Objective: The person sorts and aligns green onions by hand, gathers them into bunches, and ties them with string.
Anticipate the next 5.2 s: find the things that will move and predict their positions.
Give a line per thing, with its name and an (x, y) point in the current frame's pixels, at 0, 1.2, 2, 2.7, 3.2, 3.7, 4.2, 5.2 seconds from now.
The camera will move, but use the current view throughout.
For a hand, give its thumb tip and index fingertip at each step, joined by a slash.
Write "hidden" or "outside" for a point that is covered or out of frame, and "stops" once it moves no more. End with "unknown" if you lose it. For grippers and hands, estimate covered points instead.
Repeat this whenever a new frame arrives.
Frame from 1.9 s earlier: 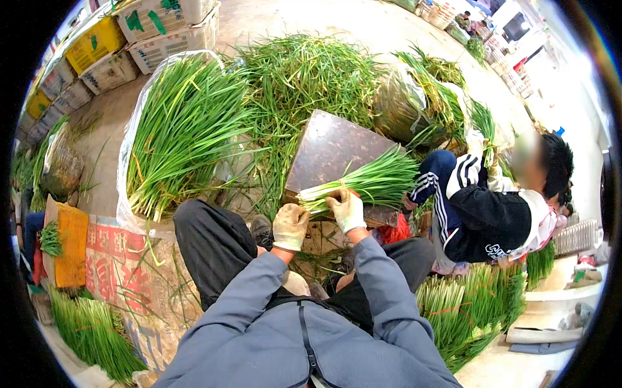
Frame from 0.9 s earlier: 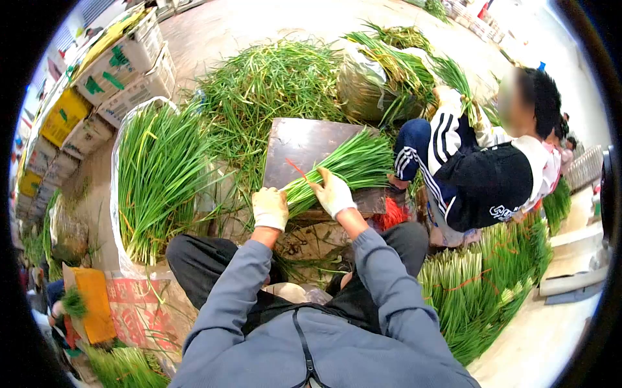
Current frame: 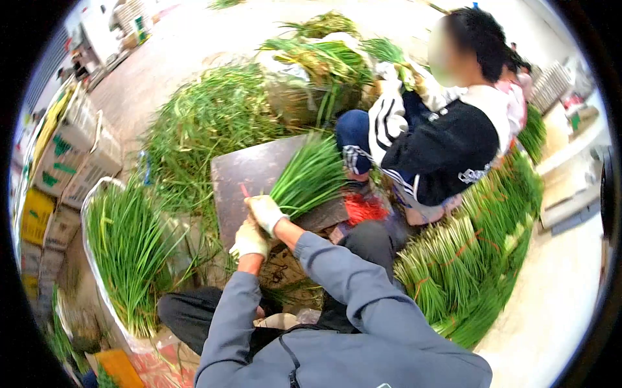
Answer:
green onion bunch tied with red string: (296, 187) (505, 368) (474, 350) hidden hidden hidden hidden hidden
left hand: (266, 231)/(255, 218) (340, 262)/(351, 215) (162, 307)/(139, 280) (250, 366)/(252, 367) (250, 385)/(254, 387) (244, 379)/(248, 382) (243, 371)/(246, 372) (126, 323)/(115, 314)
right hand: (244, 201)/(244, 211) (491, 363)/(496, 368) (379, 317)/(380, 310) (359, 318)/(360, 314) (369, 333)/(372, 332) (370, 327)/(374, 327) (360, 312)/(364, 310) (238, 316)/(228, 304)

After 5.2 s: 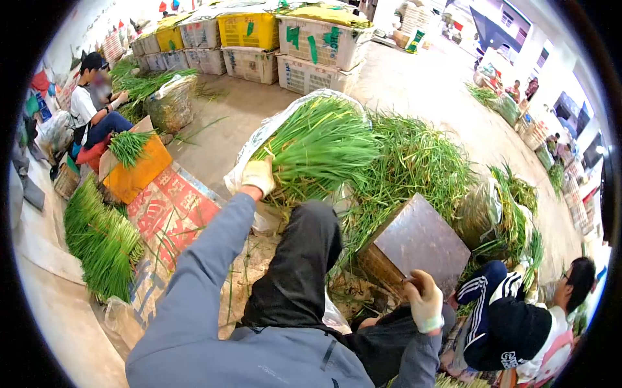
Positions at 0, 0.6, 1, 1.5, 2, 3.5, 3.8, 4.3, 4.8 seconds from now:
untied bunch of green onions: (311, 158) (325, 151) (325, 157) (328, 161) (445, 215) (480, 222) (492, 233) (459, 231) (486, 257)
left hand: (269, 173)/(269, 157) (296, 187)/(288, 161) (293, 176)/(274, 162) (284, 183)/(274, 166) (286, 179)/(276, 160) (460, 239)/(467, 230) (415, 234)/(416, 229) (380, 227)/(380, 203) (407, 279)/(410, 267)
right hand: (411, 284)/(414, 272) (295, 163)/(291, 171) (303, 168)/(301, 170) (310, 180)/(310, 183) (427, 257)/(425, 245) (474, 217)/(475, 209) (514, 210)/(512, 209) (465, 219)/(461, 221) (516, 225)/(503, 232)

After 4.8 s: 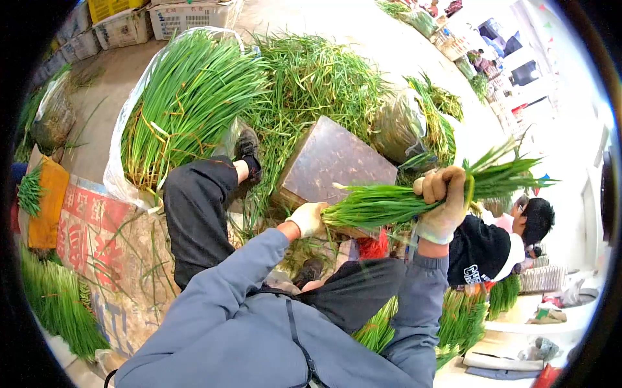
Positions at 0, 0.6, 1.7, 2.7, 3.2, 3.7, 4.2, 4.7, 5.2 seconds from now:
untied bunch of green onions: (423, 197) (420, 177) (283, 116) (230, 123) (260, 122) (212, 122) (190, 111) (197, 124) (216, 121)
left hand: (331, 222)/(331, 208) (345, 215)/(345, 151) (297, 104)/(291, 94) (221, 95)/(221, 89) (276, 124)/(274, 115) (215, 105)/(213, 101) (193, 88)/(191, 86) (197, 96)/(196, 96) (209, 97)/(211, 99)
right hand: (465, 173)/(447, 179) (419, 149)/(408, 154) (311, 179)/(320, 166) (372, 107)/(385, 98) (296, 171)/(299, 168) (337, 245)/(336, 243) (372, 148)/(375, 141) (304, 223)/(303, 222) (281, 165)/(285, 160)

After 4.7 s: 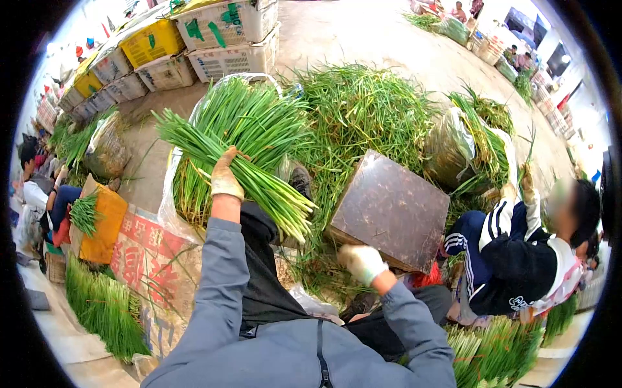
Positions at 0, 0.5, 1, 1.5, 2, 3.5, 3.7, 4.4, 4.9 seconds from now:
untied bunch of green onions: (238, 172) (252, 171) (254, 179) (259, 172) (259, 169) (255, 163) (257, 166) (242, 186) (246, 196)
left hand: (234, 147)/(234, 147) (246, 147)/(248, 149) (241, 151)/(244, 154) (229, 146)/(236, 145) (222, 147)/(232, 143) (213, 139)/(223, 135) (216, 142)/(227, 138) (206, 159)/(213, 156) (208, 175)/(211, 163)
right hand: (346, 262)/(346, 260) (315, 211)/(320, 205) (373, 227)/(371, 222) (345, 228)/(341, 222) (365, 217)/(366, 210) (332, 268)/(335, 268) (337, 256)/(351, 238) (451, 220)/(448, 219) (443, 150)/(449, 137)

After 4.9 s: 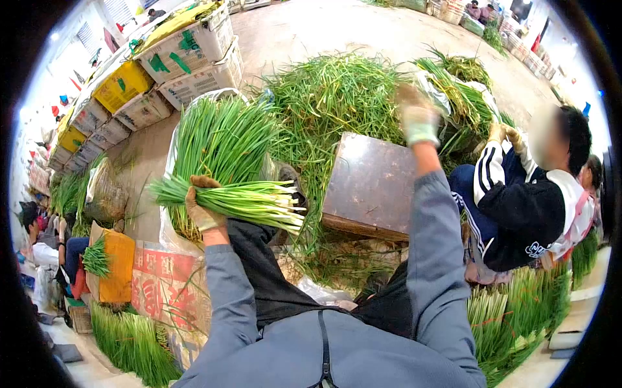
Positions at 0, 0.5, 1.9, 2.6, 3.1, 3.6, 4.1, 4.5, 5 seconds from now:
untied bunch of green onions: (228, 200) (228, 205) (230, 205) (232, 206) (238, 186) (236, 177) (232, 182) (212, 185) (228, 191)
left hand: (191, 189)/(191, 178) (198, 196)/(196, 176) (192, 195)/(189, 170) (198, 192)/(199, 170) (209, 173)/(208, 163) (199, 163)/(205, 161) (197, 167)/(206, 165) (179, 174)/(186, 172) (199, 172)/(205, 171)
right hand: (400, 109)/(403, 95) (303, 212)/(306, 199) (337, 211)/(338, 200) (382, 198)/(381, 194) (276, 239)/(280, 235) (312, 270)/(310, 257) (294, 236)/(293, 234) (332, 258)/(332, 251) (310, 217)/(314, 209)

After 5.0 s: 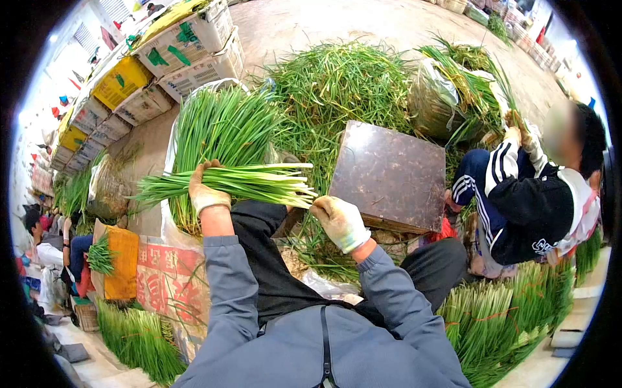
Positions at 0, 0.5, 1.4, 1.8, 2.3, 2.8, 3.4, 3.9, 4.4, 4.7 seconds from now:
untied bunch of green onions: (228, 184) (213, 185) (199, 189) (224, 199) (238, 187) (237, 191) (292, 231) (280, 201) (267, 159) (272, 150)
left hand: (198, 166)/(204, 164) (181, 171)/(186, 170) (166, 166)/(170, 165) (210, 177)/(214, 171) (221, 171)/(227, 163) (228, 172)/(233, 166) (287, 210)/(294, 210) (255, 165)/(260, 171) (232, 133)/(240, 131) (244, 125)/(250, 125)
right hand: (314, 211)/(318, 202) (354, 255)/(357, 252) (349, 251)/(351, 246) (350, 223)/(346, 227) (331, 245)/(337, 245) (342, 235)/(343, 236) (344, 265)/(346, 267) (377, 281)/(379, 279) (358, 253)/(362, 250) (368, 162)/(368, 159)

